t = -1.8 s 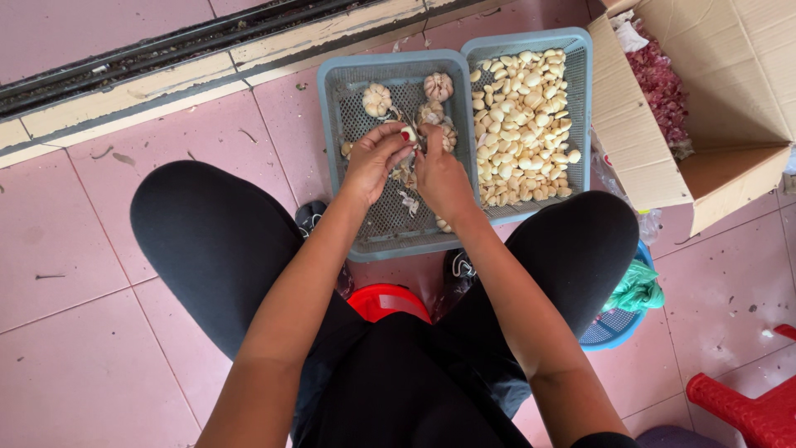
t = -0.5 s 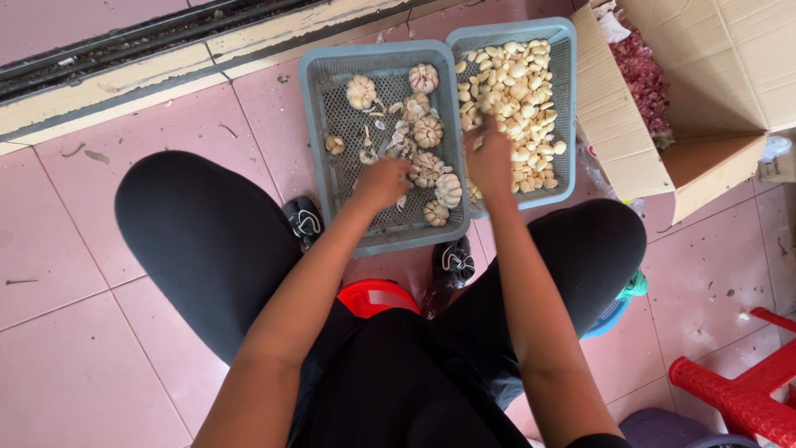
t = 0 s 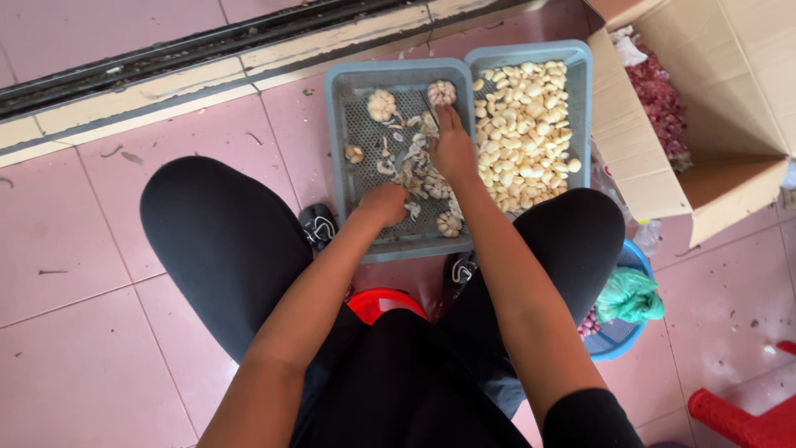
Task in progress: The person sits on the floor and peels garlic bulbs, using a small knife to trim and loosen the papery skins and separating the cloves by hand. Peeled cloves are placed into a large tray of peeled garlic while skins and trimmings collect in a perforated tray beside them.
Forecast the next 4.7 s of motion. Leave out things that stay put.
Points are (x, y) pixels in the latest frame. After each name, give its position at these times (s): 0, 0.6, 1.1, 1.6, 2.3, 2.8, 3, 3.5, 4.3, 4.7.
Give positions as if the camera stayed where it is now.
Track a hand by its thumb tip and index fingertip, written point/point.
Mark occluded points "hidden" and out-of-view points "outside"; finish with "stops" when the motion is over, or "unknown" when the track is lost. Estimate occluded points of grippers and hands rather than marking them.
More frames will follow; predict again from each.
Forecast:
small knife: (435, 122) (429, 126) (446, 134) (447, 147) (456, 143) (467, 80) (446, 81) (434, 97) (430, 100) (437, 105)
plump garlic clove: (353, 154) (390, 152) (423, 150) (430, 161) (419, 134) (428, 82) (426, 98) (421, 102) (421, 114) (425, 122)
left hand: (407, 217)/(407, 203) (373, 164)/(375, 152) (424, 153)/(427, 133) (432, 169)/(433, 153) (420, 142)/(420, 123) (422, 88)/(423, 77) (424, 106)/(422, 92) (416, 111)/(413, 100) (420, 126)/(417, 113) (420, 130)/(423, 113)
right hand: (429, 134)/(434, 95) (420, 144)/(432, 111) (425, 167)/(438, 139) (428, 178)/(441, 152) (443, 158)/(461, 139) (460, 104)/(464, 70) (450, 112)/(455, 76) (434, 121)/(438, 93) (429, 128)/(436, 107) (434, 131)/(443, 113)

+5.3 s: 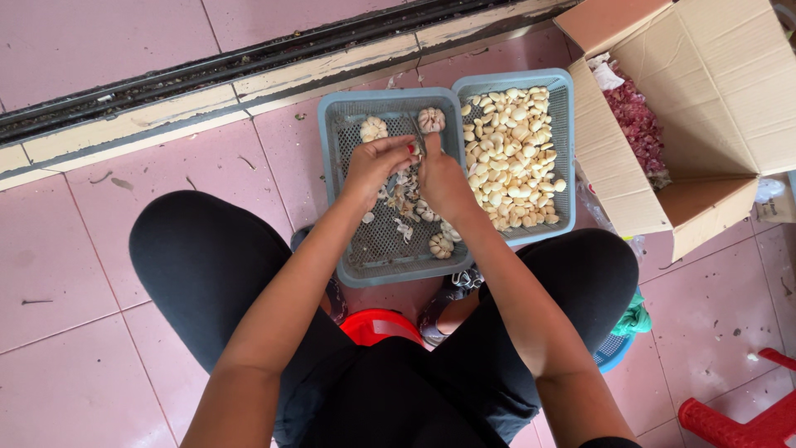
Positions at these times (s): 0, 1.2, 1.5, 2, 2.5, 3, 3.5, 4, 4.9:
small knife: (420, 142) (410, 138) (414, 143) (443, 133) (414, 134) (411, 139) stops
plump garlic clove: (413, 147) (403, 140) (404, 141) (405, 142) (405, 137) (402, 137) (402, 133) (399, 134) (397, 146)
left hand: (409, 152)/(413, 140) (401, 149)/(401, 131) (402, 149)/(400, 130) (400, 147)/(402, 133) (401, 150)/(399, 127) (402, 147)/(399, 129) (401, 144)/(399, 124) (394, 142)/(398, 128) (392, 151)/(396, 136)
right hand: (422, 162)/(428, 145) (412, 161)/(416, 135) (417, 162)/(419, 140) (438, 149)/(448, 130) (412, 158)/(425, 131) (411, 163)/(420, 133) (413, 164)/(420, 134) (421, 165)/(419, 136) (412, 164)/(421, 136)

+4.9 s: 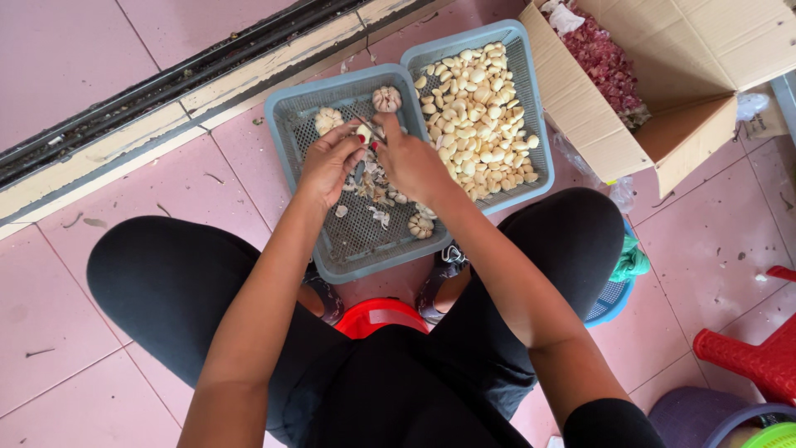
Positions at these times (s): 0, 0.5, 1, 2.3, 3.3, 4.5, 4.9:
small knife: (373, 129) (375, 130) (380, 110) (399, 100) (389, 117) (382, 119) (409, 104)
left hand: (359, 139)/(360, 124) (358, 136)/(360, 129) (363, 132)/(363, 117) (376, 139)/(378, 114) (383, 146)/(379, 119) (368, 125)/(375, 105) (367, 126)/(375, 107)
right hand: (379, 149)/(383, 119) (380, 139)/(381, 120) (384, 135)/(384, 112) (394, 118)/(398, 113) (383, 140)/(393, 126) (386, 142)/(389, 117) (409, 125)/(414, 106)

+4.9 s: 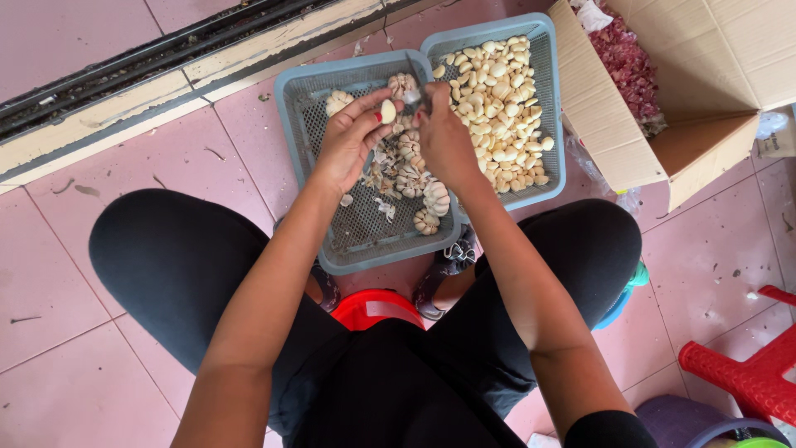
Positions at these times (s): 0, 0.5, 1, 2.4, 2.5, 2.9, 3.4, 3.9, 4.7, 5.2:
small knife: (423, 92) (406, 118) (390, 124) (397, 102) (394, 104) (389, 97) (387, 98) (384, 98) (386, 93) (398, 90)
garlic clove: (388, 112) (378, 105) (373, 117) (382, 107) (383, 110) (379, 106) (378, 107) (375, 107) (373, 110) (371, 102)
left hand: (378, 112)/(388, 92) (376, 115)/(377, 90) (359, 110)/(378, 121) (381, 121)/(378, 95) (382, 121)/(379, 95) (379, 122)/(370, 104) (381, 122)/(369, 106) (376, 121)/(370, 105) (368, 117)/(374, 98) (364, 107)/(367, 86)
right hand: (421, 114)/(428, 94) (396, 131)/(406, 102) (386, 137)/(390, 111) (400, 130)/(402, 96) (398, 132)/(402, 99) (394, 128)/(392, 97) (389, 128)/(392, 100) (389, 127)/(392, 100) (381, 120)/(389, 113) (394, 114)/(397, 103)

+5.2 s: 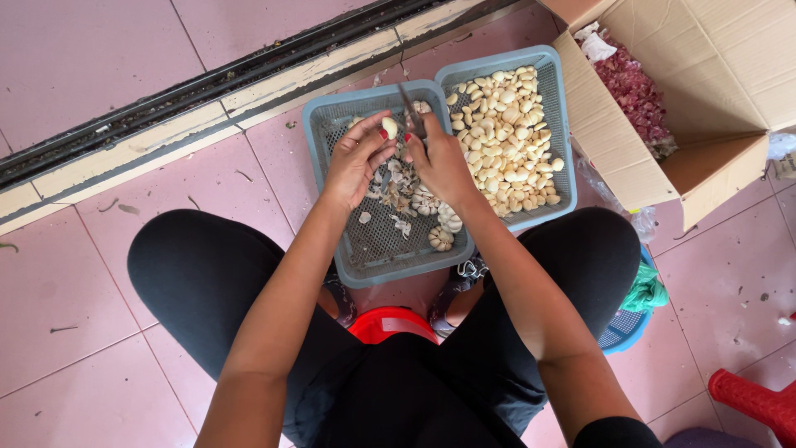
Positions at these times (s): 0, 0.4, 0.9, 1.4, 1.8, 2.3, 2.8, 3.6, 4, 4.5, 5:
small knife: (414, 117) (404, 136) (424, 123) (470, 140) (425, 148) (423, 144) (433, 131) (420, 137) stops
garlic clove: (389, 128) (391, 129) (410, 150) hidden hidden hidden hidden hidden hidden hidden hidden
garlic clove: hidden hidden hidden hidden hidden (412, 161) (407, 152) (410, 143) stops
left hand: (382, 133)/(386, 114) (385, 135)/(390, 114) (404, 156)/(405, 127) (401, 211)/(408, 192) (408, 179)/(408, 170) (404, 159)/(405, 153) (403, 150)/(405, 147) (408, 147)/(403, 141) (406, 146)/(401, 141) (409, 151)/(405, 146) (397, 145)/(394, 140)
right hand: (411, 139)/(413, 128) (399, 149)/(407, 124) (417, 150)/(418, 143) (456, 150)/(465, 138) (417, 179)/(432, 162) (405, 177)/(413, 153) (418, 170)/(430, 147) (422, 160)/(423, 133) (415, 155)/(420, 134) (418, 157)/(419, 141) (412, 157)/(412, 140)

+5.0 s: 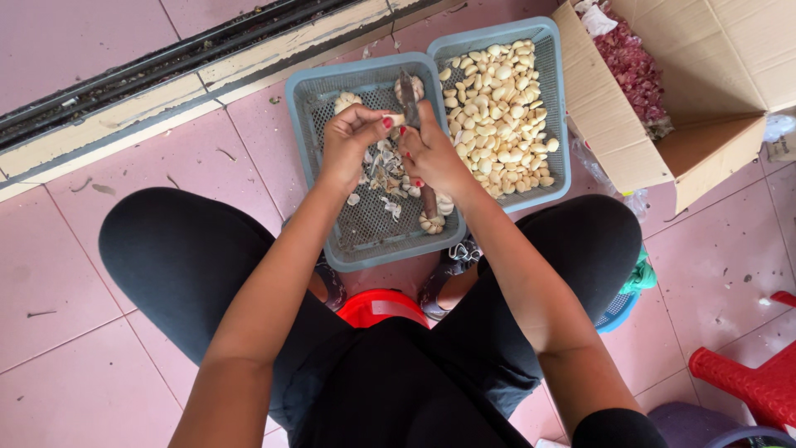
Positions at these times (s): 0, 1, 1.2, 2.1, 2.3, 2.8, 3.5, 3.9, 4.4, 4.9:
small knife: (412, 113) (409, 111) (433, 110) (391, 118) (393, 120) (395, 120) (397, 124) (398, 115) stops
garlic clove: (394, 119) (397, 119) (378, 107) (384, 115) stops
left hand: (386, 123)/(383, 117) (392, 124)/(391, 106) (375, 114)/(377, 95) (375, 121)/(381, 111) stops
right hand: (402, 136)/(402, 118) (407, 134)/(410, 116) (423, 121)/(428, 102) (397, 143)/(396, 109) (395, 141)/(398, 107) (396, 140)/(398, 107) (401, 139)/(401, 109) (402, 140)/(405, 104) (394, 139)/(397, 118) (399, 138)/(402, 117)

